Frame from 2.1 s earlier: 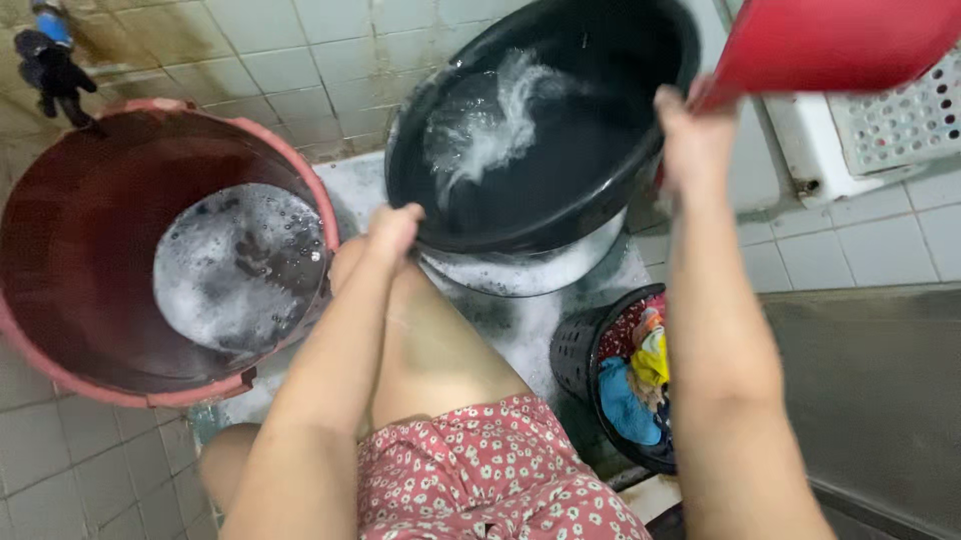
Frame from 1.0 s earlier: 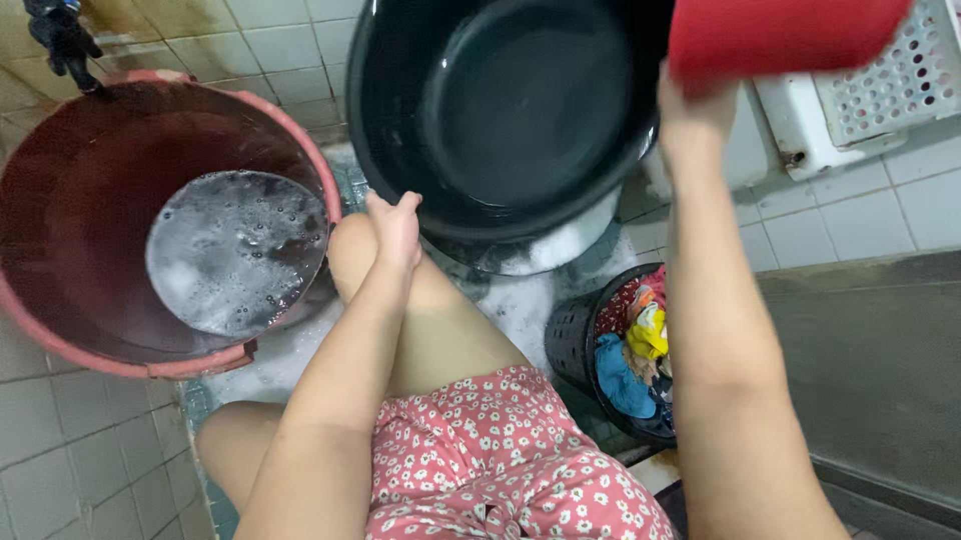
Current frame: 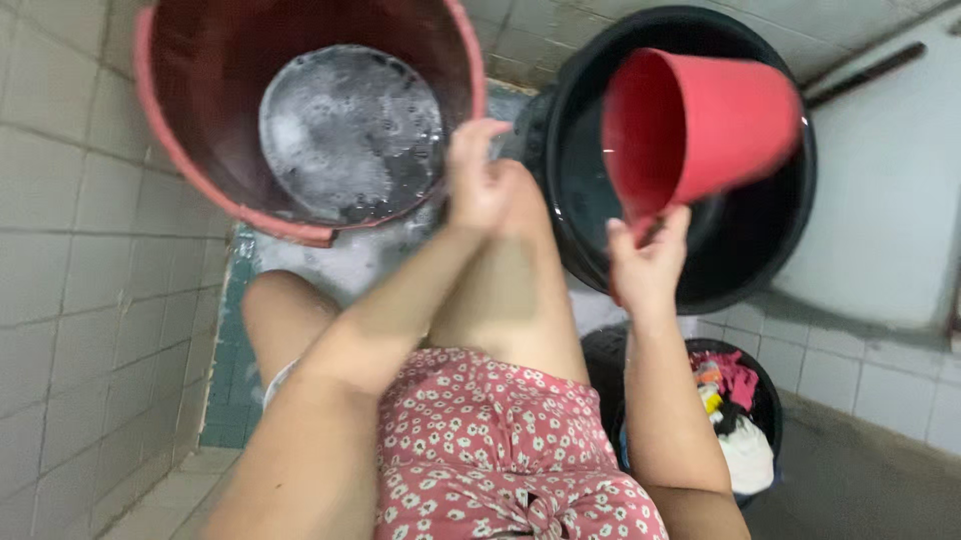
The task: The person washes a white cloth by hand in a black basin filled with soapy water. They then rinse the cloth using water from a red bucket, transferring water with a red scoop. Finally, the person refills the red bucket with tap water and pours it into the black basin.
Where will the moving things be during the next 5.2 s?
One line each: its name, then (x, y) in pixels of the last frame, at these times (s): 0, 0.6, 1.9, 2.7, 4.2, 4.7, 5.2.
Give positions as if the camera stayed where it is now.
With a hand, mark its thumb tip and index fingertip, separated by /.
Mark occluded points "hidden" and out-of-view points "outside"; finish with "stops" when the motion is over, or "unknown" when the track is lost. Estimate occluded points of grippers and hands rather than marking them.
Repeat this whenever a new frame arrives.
red water scoop: (695, 132) (352, 129) (268, 128) (344, 151) (376, 157) (248, 85) (205, 128)
large red bucket: (315, 93) (338, 116) (349, 127) (353, 134) (351, 98) (359, 94) (375, 111)
left hand: (509, 166)/(505, 128) (340, 211)/(314, 207) (337, 220)/(326, 220) (383, 243)/(369, 222) (327, 214)/(293, 179) (324, 209)/(301, 187) (305, 190)/(293, 187)
right hand: (614, 220)/(647, 202) (391, 169)/(390, 176) (337, 187)/(335, 168) (377, 222)/(381, 212) (404, 162)/(419, 167) (334, 159)/(326, 145) (315, 216)/(296, 180)

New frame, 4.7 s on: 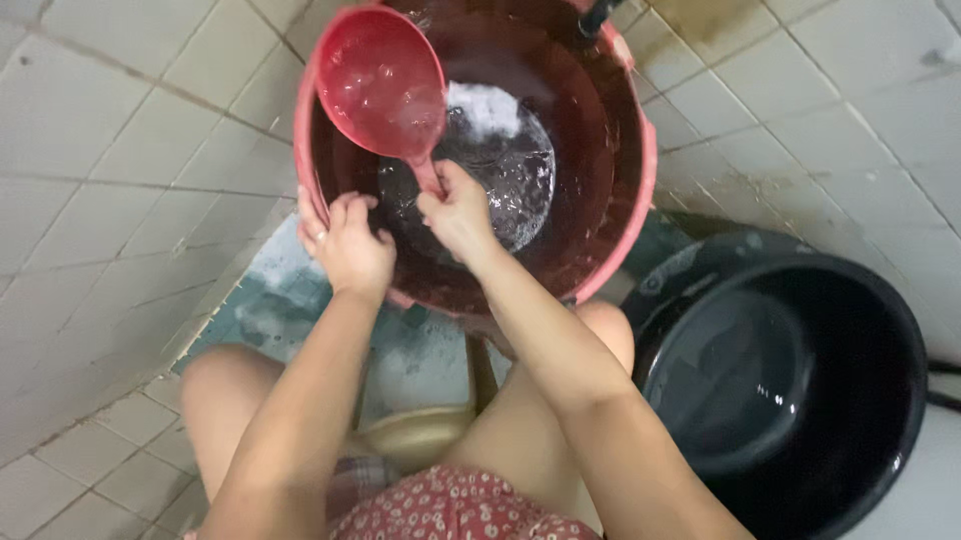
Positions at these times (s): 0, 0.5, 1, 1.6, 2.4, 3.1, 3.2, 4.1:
red water scoop: (381, 85) (327, 135) (458, 118) (424, 159) (335, 151) (528, 149) (523, 163) (347, 111)
large red bucket: (478, 150) (480, 171) (491, 165) (489, 154) (510, 171) (491, 156) (495, 152) (490, 164)
left hand: (381, 237)/(372, 205) (374, 209)/(361, 195) (399, 251)/(400, 231) (401, 240)/(405, 221) (420, 218)/(392, 190) (405, 250)/(408, 231) (405, 246)/(409, 227) (395, 224)/(378, 209)
right hand: (419, 198)/(419, 179) (381, 269)/(383, 225) (503, 205)/(499, 191) (464, 200)/(465, 209) (403, 266)/(403, 227) (537, 189)/(539, 191) (524, 206)/(531, 210) (402, 244)/(402, 208)

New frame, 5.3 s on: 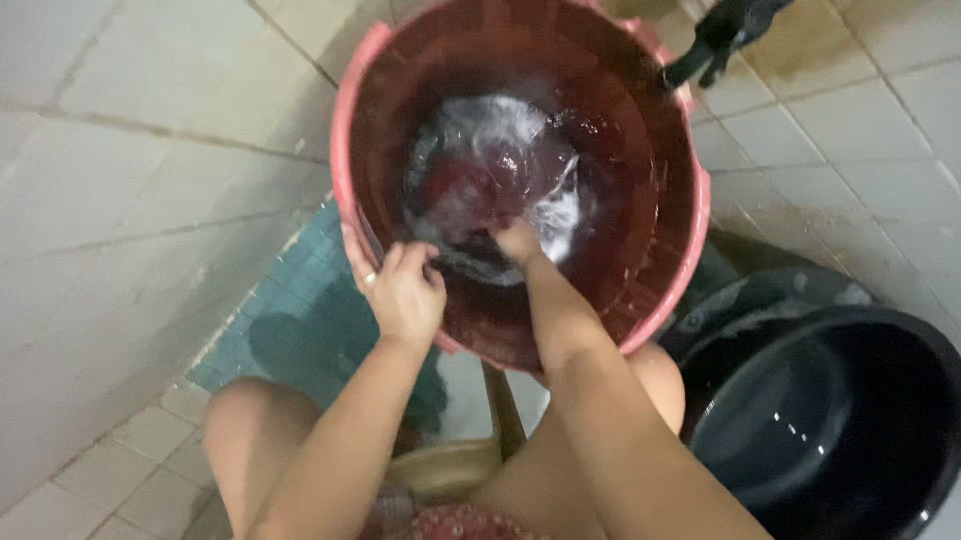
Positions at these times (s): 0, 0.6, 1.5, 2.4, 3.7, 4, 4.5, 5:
red water scoop: (463, 192) (421, 150) (508, 193) (334, 196) (403, 151) (327, 200) (511, 146) (446, 178)
large red bucket: (518, 180) (540, 205) (535, 184) (533, 213) (537, 210) (533, 215) (526, 201) (522, 195)
left hand: (423, 272)/(429, 259) (439, 280)/(428, 274) (430, 275)/(436, 260) (406, 265)/(408, 258) (424, 269)/(406, 257) (414, 273)/(408, 269) (419, 291)/(424, 280) (421, 286)/(426, 274)
right hand: (491, 225)/(496, 222) (449, 282)/(454, 261) (509, 229)/(515, 224) (415, 317)/(420, 299) (439, 279)/(440, 257) (414, 326)/(414, 294) (536, 185)/(541, 204) (485, 222)/(491, 213)

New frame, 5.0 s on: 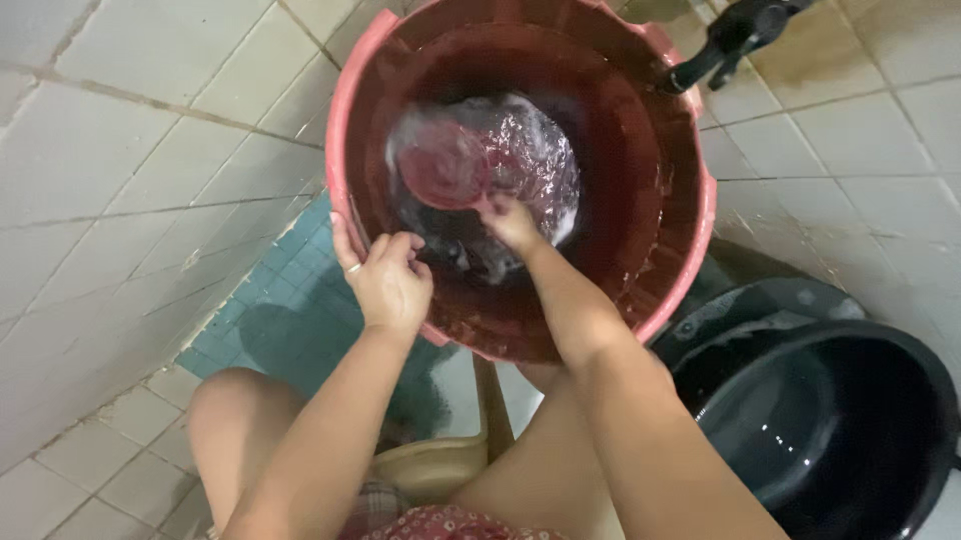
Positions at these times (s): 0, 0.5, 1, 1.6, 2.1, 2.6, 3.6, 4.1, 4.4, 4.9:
red water scoop: (444, 165) (403, 151) (413, 150) (446, 213) (400, 128) (283, 211) (424, 151) (355, 142) (275, 186) (528, 136)
large red bucket: (518, 177) (537, 218) (521, 213) (504, 184) (509, 213) (511, 199) (513, 181) (509, 197) (518, 190) (516, 175)
left hand: (412, 264)/(418, 252) (413, 273)/(391, 244) (408, 280)/(413, 269) (401, 266)/(408, 254) (401, 282)/(406, 269) (405, 264)/(400, 257) (399, 267)/(406, 256) (407, 258)/(403, 235) (408, 251)/(396, 246) (396, 267)/(403, 255)
right hand: (481, 211)/(487, 203) (443, 285)/(446, 255) (476, 247)/(463, 227) (472, 240)/(481, 236) (446, 255)/(448, 222) (402, 316)/(403, 293) (463, 216)/(462, 207) (411, 275)/(421, 249) (403, 292)/(404, 268) (533, 184)/(539, 188)

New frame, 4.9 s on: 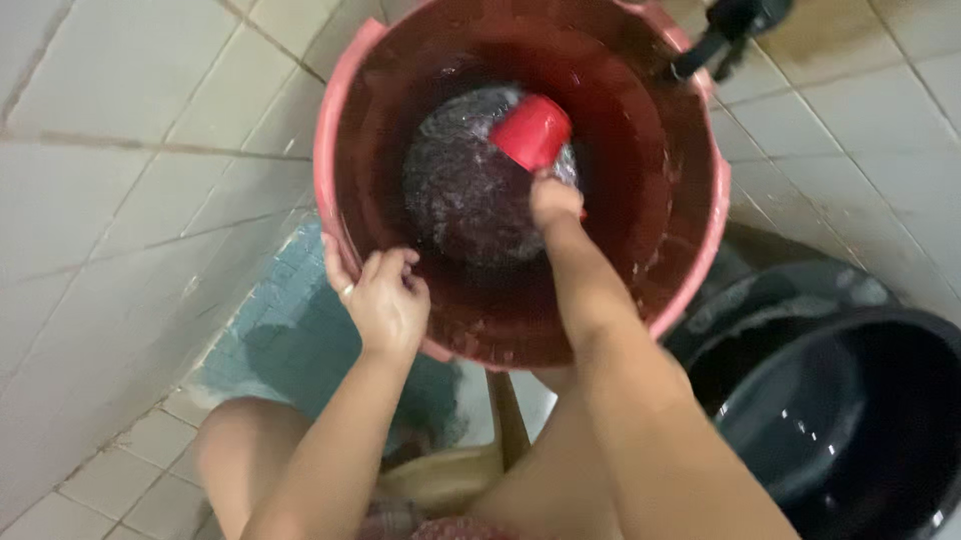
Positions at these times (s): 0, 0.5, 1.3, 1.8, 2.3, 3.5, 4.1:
red water scoop: (532, 132) (430, 169) (388, 192) (361, 216) (244, 230) (303, 268) (378, 282)
large red bucket: (520, 177) (516, 174) (495, 219) (495, 219) (477, 171) (453, 242) (397, 285)
left hand: (406, 279)/(412, 266) (407, 265)/(412, 256) (401, 270)/(418, 262) (380, 309)/(375, 288) (277, 327)/(247, 337) (350, 339)/(310, 321) (415, 338)/(396, 326)
right hand: (540, 180)/(546, 183) (468, 222)/(471, 209) (426, 324)/(431, 288) (564, 268)/(595, 255) (611, 241)/(619, 238) (599, 281)/(616, 266) (510, 286)/(524, 264)

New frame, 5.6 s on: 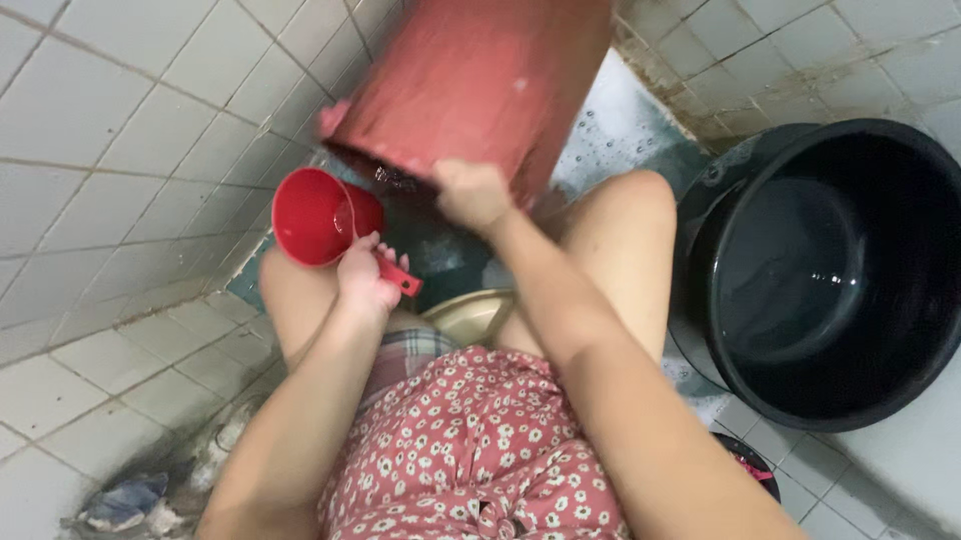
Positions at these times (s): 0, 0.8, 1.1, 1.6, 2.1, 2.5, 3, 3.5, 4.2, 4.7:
red water scoop: (324, 218) (376, 119) (373, 128) (377, 133) (382, 123) (379, 127) (387, 126) (388, 120) (361, 40) (404, 35)
large red bucket: (473, 87) (517, 92) (517, 96) (522, 92) (513, 83) (512, 79) (519, 65) (538, 37) (464, 53) (479, 32)
left hand: (375, 236)/(373, 240) (420, 206)/(398, 182) (408, 226)/(383, 195) (411, 224)/(391, 200) (419, 214)/(394, 188) (415, 217)/(392, 188) (415, 213)/(398, 188) (422, 205)/(402, 182) (419, 144)/(388, 114) (438, 139)/(418, 118)
right hand: (446, 186)/(444, 182) (501, 174)/(500, 152) (498, 176)/(497, 154) (502, 175)/(501, 151) (497, 200)/(504, 191) (498, 206)/(504, 202) (502, 208)/(505, 201) (527, 164)/(540, 156) (573, 63)/(579, 60) (637, 77)/(626, 85)

